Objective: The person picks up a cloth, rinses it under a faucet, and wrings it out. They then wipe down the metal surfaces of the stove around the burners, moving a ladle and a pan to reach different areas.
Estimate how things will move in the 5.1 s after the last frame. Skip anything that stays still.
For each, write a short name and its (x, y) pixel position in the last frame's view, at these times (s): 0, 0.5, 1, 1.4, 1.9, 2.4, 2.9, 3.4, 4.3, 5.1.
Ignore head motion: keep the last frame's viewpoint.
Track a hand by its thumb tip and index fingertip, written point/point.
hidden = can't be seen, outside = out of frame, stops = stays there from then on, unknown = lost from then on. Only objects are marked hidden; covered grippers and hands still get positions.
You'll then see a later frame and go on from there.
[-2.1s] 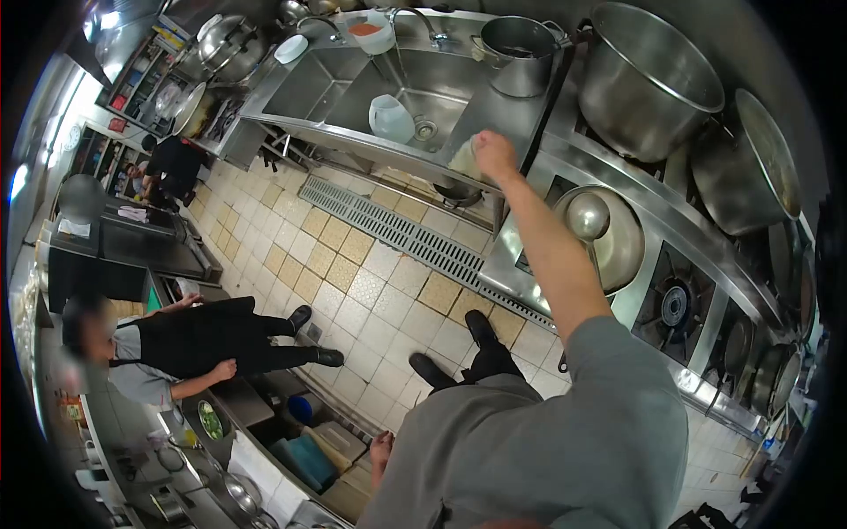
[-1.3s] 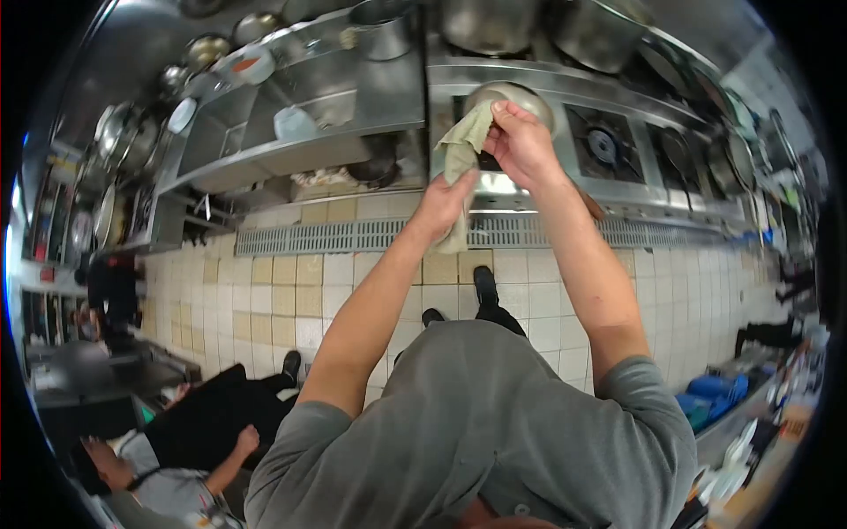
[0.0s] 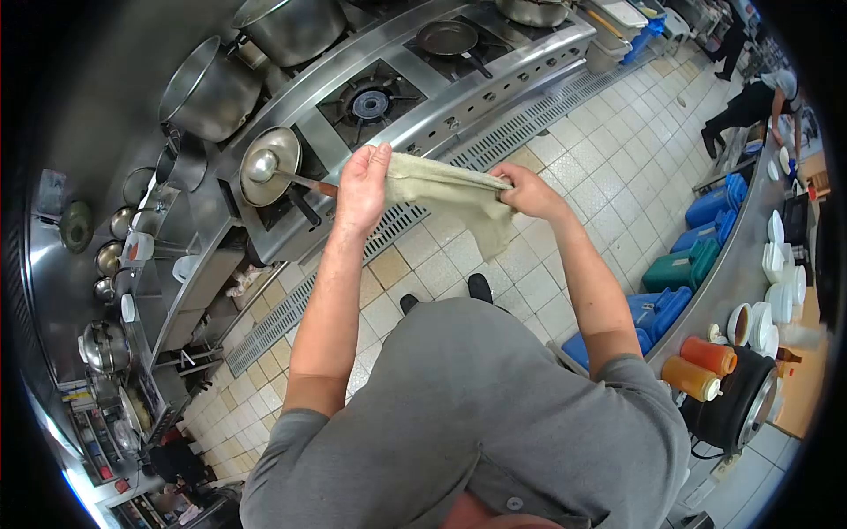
pale green cleaning cloth: (453, 196) (443, 190) (426, 194) (297, 303) (165, 342) (143, 337) (118, 299) (143, 245) (147, 224) (144, 238)
left hand: (383, 143)/(392, 159) (356, 143)/(376, 140) (372, 194)/(377, 188) (283, 311)/(283, 304) (199, 348)/(197, 342) (144, 354)/(144, 352) (116, 314)/(120, 311) (141, 231)/(147, 229) (147, 217)/(150, 215) (146, 237)/(149, 239)
right hand: (501, 192)/(493, 181) (509, 138)/(488, 147) (489, 164)/(467, 158) (302, 253)/(307, 261) (158, 331)/(159, 331) (150, 223)/(157, 224) (159, 212)/(159, 211) (131, 210)/(131, 222) (151, 205)/(155, 204) (149, 224)/(151, 218)

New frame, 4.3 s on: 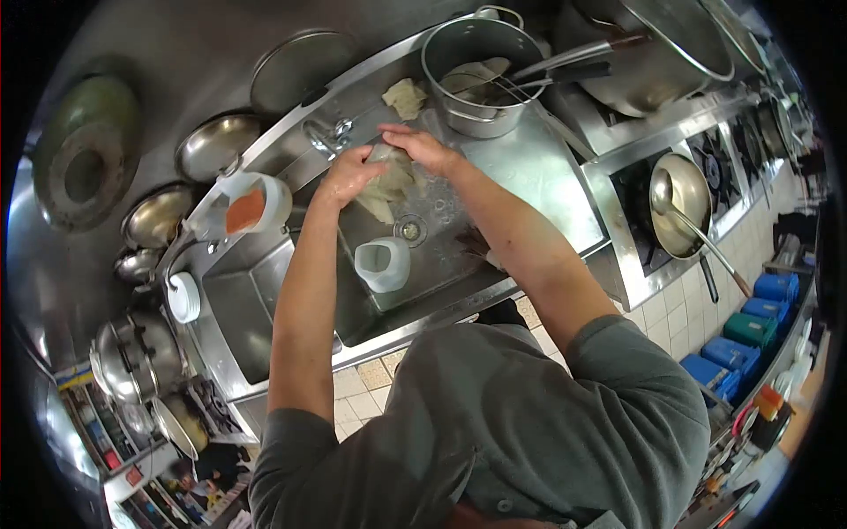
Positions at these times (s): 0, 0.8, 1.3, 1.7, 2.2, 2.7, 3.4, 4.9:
pale green cleaning cloth: (388, 181) (346, 206) (390, 203) (357, 189) (346, 171) (356, 185) (379, 189) (366, 167)
white cut-open plastic jug: (383, 263) (383, 263) (383, 263) (383, 263) (381, 266) (378, 293) stops
left hand: (384, 161)/(384, 159) (320, 197)/(319, 201) (372, 175)/(369, 174) (349, 181)/(345, 175) (369, 277)/(367, 273) (390, 226)/(353, 194) (367, 165)/(365, 158) (368, 143)/(371, 143)
right hand: (388, 133)/(384, 130) (369, 176)/(372, 163) (370, 189)/(371, 165) (354, 180)/(354, 173) (345, 180)/(351, 170) (350, 165)/(344, 164) (396, 167)/(385, 178) (360, 192)/(355, 172)

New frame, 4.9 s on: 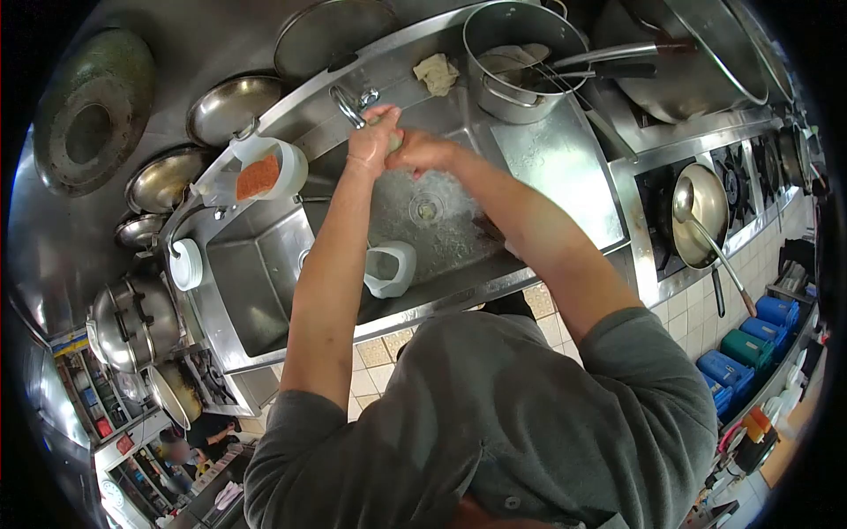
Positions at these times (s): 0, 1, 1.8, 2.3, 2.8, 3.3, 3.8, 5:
pale green cleaning cloth: (394, 139) hidden (320, 258) (280, 331) (386, 266) (523, 371) (639, 444) (607, 427)
left hand: (398, 115)/(400, 114) (429, 97)/(424, 116) (277, 245)/(297, 250) (245, 325)/(259, 326) (361, 246)/(375, 234) (513, 358)/(526, 340) (613, 432)/(627, 407) (560, 416)/(573, 401)
right hand: (387, 164)/(381, 143) (398, 158)/(400, 152) (398, 164)/(397, 163) (367, 84)/(379, 99) (405, 256)/(401, 250) (549, 395)/(553, 378) (675, 432)/(674, 419) (658, 426)/(653, 422)

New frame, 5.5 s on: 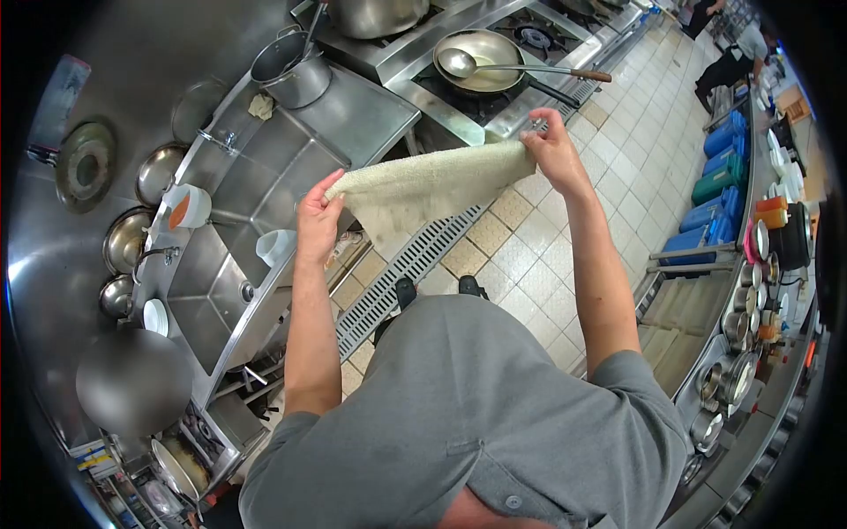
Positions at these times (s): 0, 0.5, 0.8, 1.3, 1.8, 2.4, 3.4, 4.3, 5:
pale green cleaning cloth: (426, 188) (402, 176) (411, 149) (456, 179) (463, 208) (489, 184) (529, 151) (485, 136) (419, 89)
left hand: (344, 192)/(342, 169) (312, 190)/(310, 183) (308, 142)/(318, 138) (443, 155)/(454, 149) (441, 179)/(452, 175) (478, 168)/(483, 163) (490, 136)/(496, 132) (450, 125)/(444, 127) (421, 83)/(408, 75)
right hand: (523, 129)/(524, 121) (504, 143)/(501, 136) (502, 89)/(497, 95) (460, 159)/(444, 157) (497, 199)/(490, 184) (507, 168)/(504, 175) (558, 165)/(547, 158) (642, 243)/(641, 239) (603, 178)/(598, 175)

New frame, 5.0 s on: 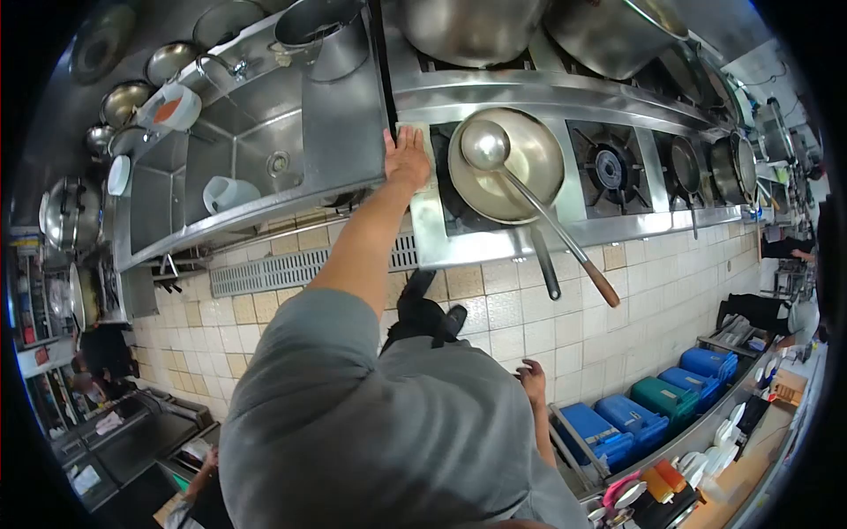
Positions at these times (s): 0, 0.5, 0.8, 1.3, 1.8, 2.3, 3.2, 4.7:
pale green cleaning cloth: (414, 152) (410, 128) (429, 212) (466, 256) (564, 247) (484, 253) (632, 225) (734, 216)
left hand: (420, 149)/(417, 127) (417, 133)/(414, 112) (437, 224)/(432, 197) (486, 279)/(472, 246) (573, 273)/(572, 240) (504, 269)/(487, 241) (641, 246)/(639, 218) (733, 227)/(737, 214)
right hand: (522, 365)/(523, 356) (510, 381)/(511, 373) (548, 357)/(547, 348) (587, 417)/(585, 410) (587, 421)/(586, 415) (612, 399)/(611, 392) (674, 318)/(670, 313) (697, 353)/(694, 351)

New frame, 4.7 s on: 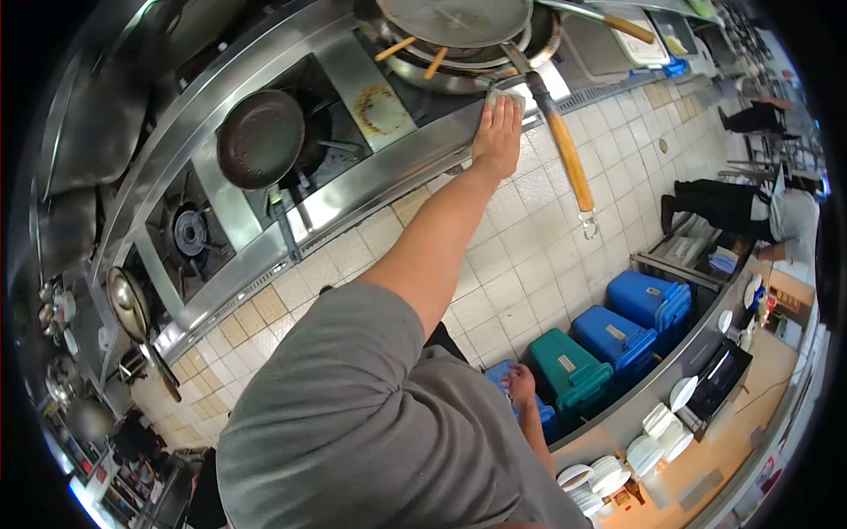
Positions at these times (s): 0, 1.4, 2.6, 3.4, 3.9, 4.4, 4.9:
pale green cleaning cloth: (504, 110) (378, 177) (153, 291) (136, 267) (131, 218) (177, 148) (195, 153)
left hand: (512, 135)/(515, 100) (394, 203)/(385, 166) (161, 289)/(150, 281) (141, 254)/(138, 258) (129, 198)/(141, 210) (180, 132)/(188, 137) (198, 138)/(202, 152)
right hand: (509, 370)/(507, 363) (497, 363)/(492, 356) (371, 311)/(380, 313) (363, 303)/(367, 301) (367, 320)/(372, 318) (391, 309)/(397, 305) (448, 327)/(447, 321)

